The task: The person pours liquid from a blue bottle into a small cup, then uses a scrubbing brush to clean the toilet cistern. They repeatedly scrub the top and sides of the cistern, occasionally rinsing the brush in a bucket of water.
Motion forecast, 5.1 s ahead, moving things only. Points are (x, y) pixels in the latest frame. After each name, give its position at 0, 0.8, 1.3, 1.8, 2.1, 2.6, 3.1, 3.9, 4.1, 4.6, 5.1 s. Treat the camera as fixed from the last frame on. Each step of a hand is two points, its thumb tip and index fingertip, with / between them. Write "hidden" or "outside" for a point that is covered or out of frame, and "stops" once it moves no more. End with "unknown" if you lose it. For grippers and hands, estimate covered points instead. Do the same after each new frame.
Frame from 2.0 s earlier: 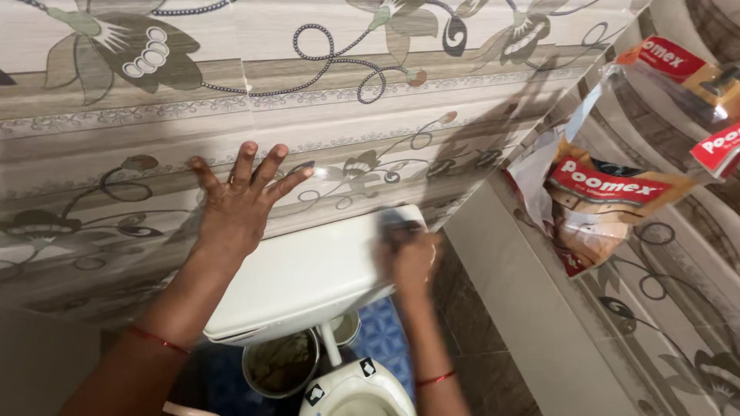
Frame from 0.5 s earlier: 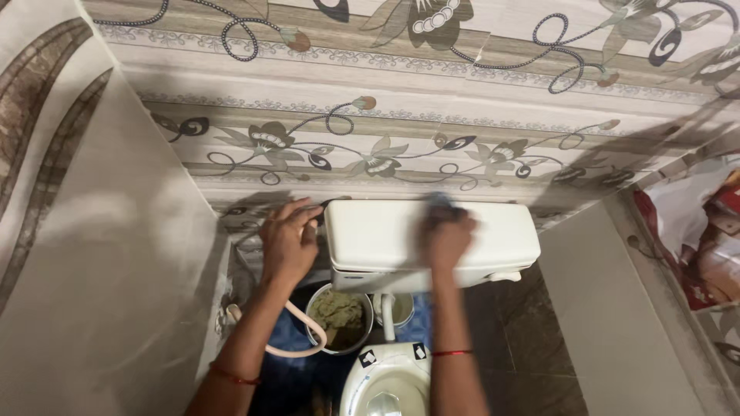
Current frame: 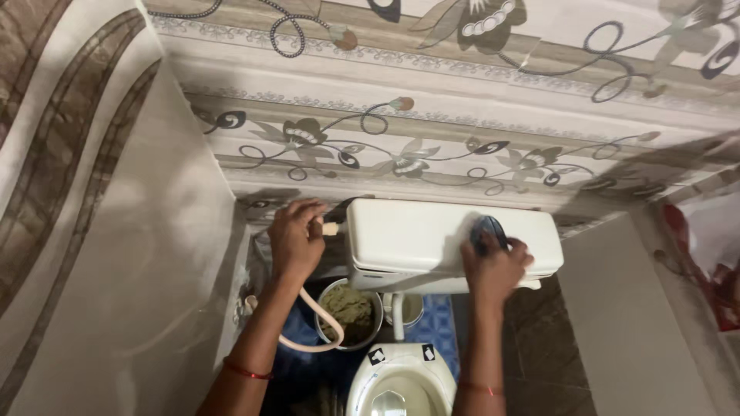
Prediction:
dark blue scrub brush with white bristles: (487, 236) (405, 290) (473, 298) (531, 297) (519, 290) (508, 296) (501, 296) (539, 299) (486, 299) (458, 296) (436, 291)
left hand: (317, 221)/(324, 207) (362, 249)/(370, 234) (401, 274)/(412, 264) (480, 311)/(499, 301) (512, 316)/(526, 297) (499, 325)/(491, 319) (486, 322)/(495, 310) (509, 317)/(528, 300) (477, 322)/(499, 307) (435, 334)/(439, 307) (408, 326)/(413, 303)
right hand: (463, 247)/(482, 236) (392, 302)/(420, 295) (458, 300)/(476, 298) (508, 292)/(533, 294) (506, 304)/(512, 302) (483, 310)/(496, 300) (483, 314)/(497, 309) (514, 303)/(537, 297) (461, 314)/(488, 311) (441, 305)/(462, 294) (425, 300)/(442, 288)

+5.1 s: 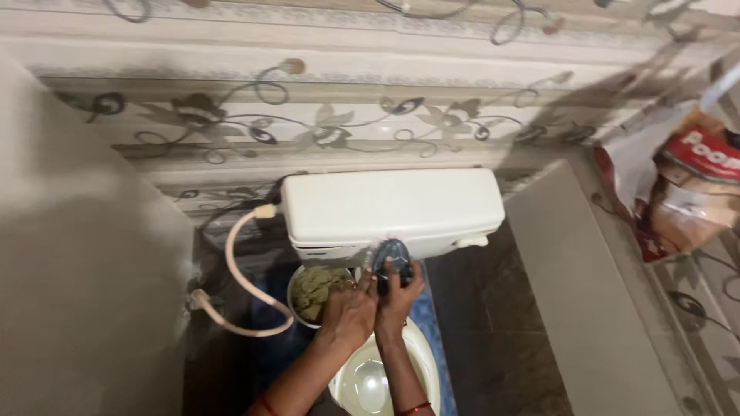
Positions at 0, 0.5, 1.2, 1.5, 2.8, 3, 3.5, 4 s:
dark blue scrub brush with white bristles: (391, 261) (359, 256) (322, 245) (286, 239) (280, 202) (289, 226) (288, 232) (285, 233)
left hand: (368, 300)/(370, 277) (359, 329)/(356, 294) (329, 263)/(308, 253) (300, 251)/(272, 247) (288, 211)/(262, 189) (296, 237)/(269, 218) (288, 242)/(267, 226) (304, 242)/(278, 223)
right hand: (382, 272)/(397, 258) (357, 276)/(351, 255) (343, 259)/(331, 240) (306, 256)/(299, 233) (305, 128)/(266, 101) (322, 145)/(280, 134) (327, 136)/(288, 129) (317, 142)/(278, 126)

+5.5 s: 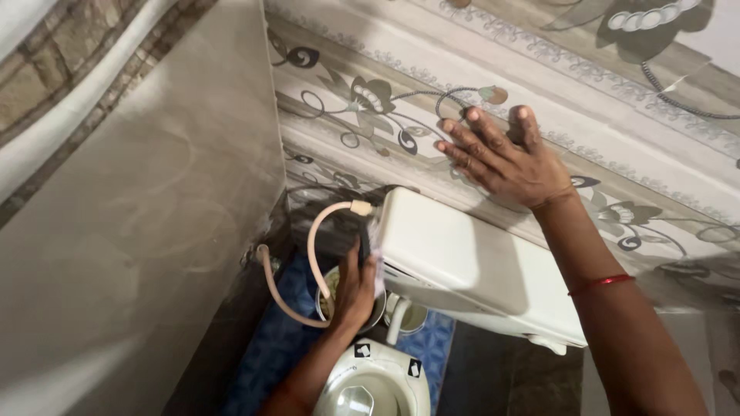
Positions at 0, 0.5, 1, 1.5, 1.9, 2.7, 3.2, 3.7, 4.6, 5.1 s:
dark blue scrub brush with white bristles: (369, 250) (370, 254) (379, 279) (389, 280) (390, 282) (414, 289) (428, 310) (448, 323) (476, 341) (482, 342)
left hand: (372, 259)/(356, 239) (373, 265)/(357, 242) (394, 283)/(345, 257) (393, 285)/(359, 266) (384, 283)/(361, 268) (408, 292)/(390, 275) (422, 308)/(405, 303) (447, 326)/(428, 324) (477, 343)/(457, 343) (480, 350)/(453, 343)
right hand: (465, 169)/(441, 139) (469, 174)/(444, 148) (423, 309)/(427, 309) (414, 291)/(397, 288) (417, 295)/(411, 289) (432, 306)/(428, 307) (449, 320)/(443, 325) (472, 340)/(465, 337) (503, 358)/(494, 358) (511, 366)/(498, 367)

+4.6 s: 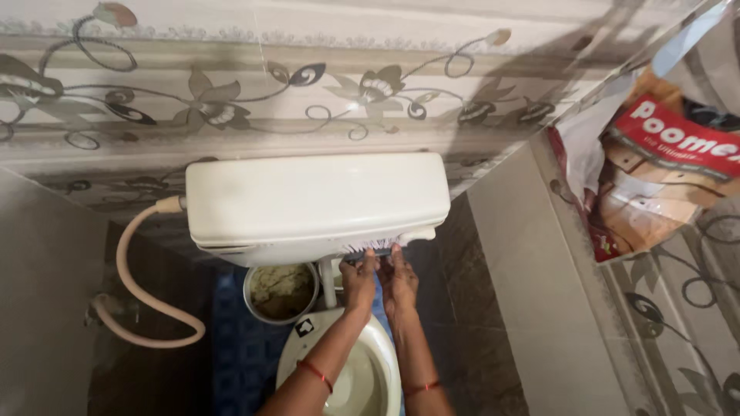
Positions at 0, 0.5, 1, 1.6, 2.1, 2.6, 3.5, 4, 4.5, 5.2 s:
dark blue scrub brush with white bristles: (371, 250) (375, 248) (372, 249) (362, 253) (340, 254) (306, 262) (257, 271) (276, 255) (300, 256) (237, 289)
left hand: (371, 251)/(362, 260) (376, 255)/(358, 263) (368, 257)/(360, 258) (356, 259)/(331, 258) (334, 259)/(336, 258) (293, 262)/(288, 263) (246, 274)/(234, 279) (264, 262)/(248, 262) (285, 258)/(278, 251) (247, 288)/(201, 282)
right hand: (397, 249)/(393, 254) (404, 252)/(397, 259) (399, 256)/(396, 261) (383, 256)/(383, 262) (360, 254)/(360, 259) (321, 258)/(327, 261) (277, 269)/(286, 266) (297, 255)/(306, 260) (322, 275)/(348, 262) (262, 315)/(254, 301)

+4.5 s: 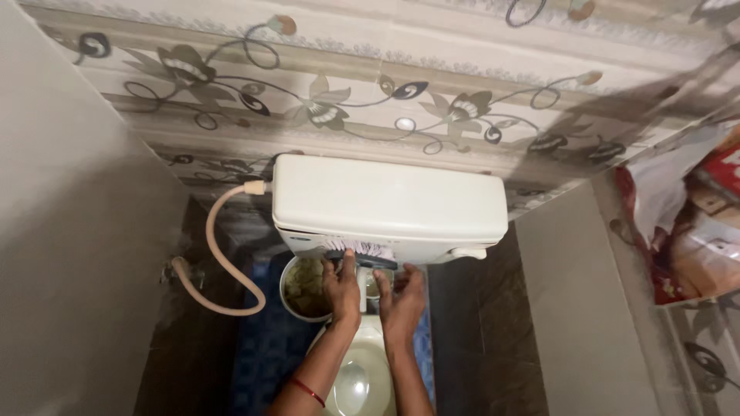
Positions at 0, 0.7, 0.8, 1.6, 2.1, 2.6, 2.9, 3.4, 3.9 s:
dark blue scrub brush with white bristles: (361, 255) (324, 267) (299, 279) outside outside outside (341, 415) (460, 354) (462, 309)
white handheld bidet sprayer with hose: hidden hidden hidden outside outside outside outside (384, 266) (368, 325)
left hand: (349, 255)/(339, 248) (335, 268)/(291, 257) (312, 285)/(271, 269) outside outside outside outside (382, 272)/(350, 251) (360, 331)/(336, 306)
right hand: (379, 276)/(404, 269) (339, 296)/(339, 280) (321, 304)/(321, 290) outside outside outside outside/(363, 415) (437, 375)/(475, 354) (441, 332)/(476, 315)

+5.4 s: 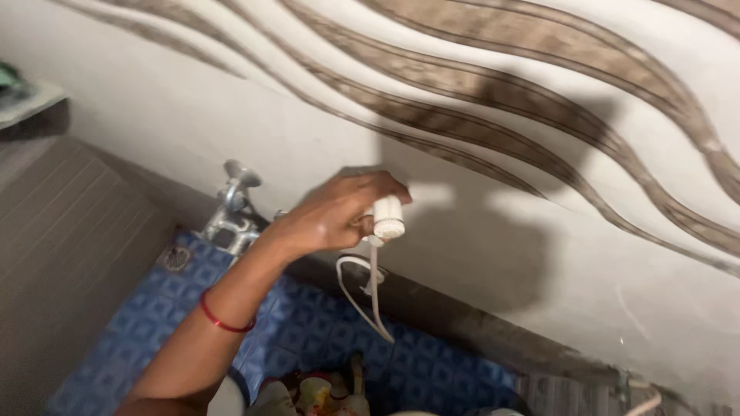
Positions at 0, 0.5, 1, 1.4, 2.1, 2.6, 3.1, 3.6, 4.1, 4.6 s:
white handheld bidet sprayer with hose: (387, 216) (382, 235) hidden hidden hidden hidden hidden hidden hidden hidden
left hand: (368, 221)/(406, 199) (370, 240)/(397, 233) (358, 288)/(426, 258) (545, 403)/outside outside outside outside outside outside outside

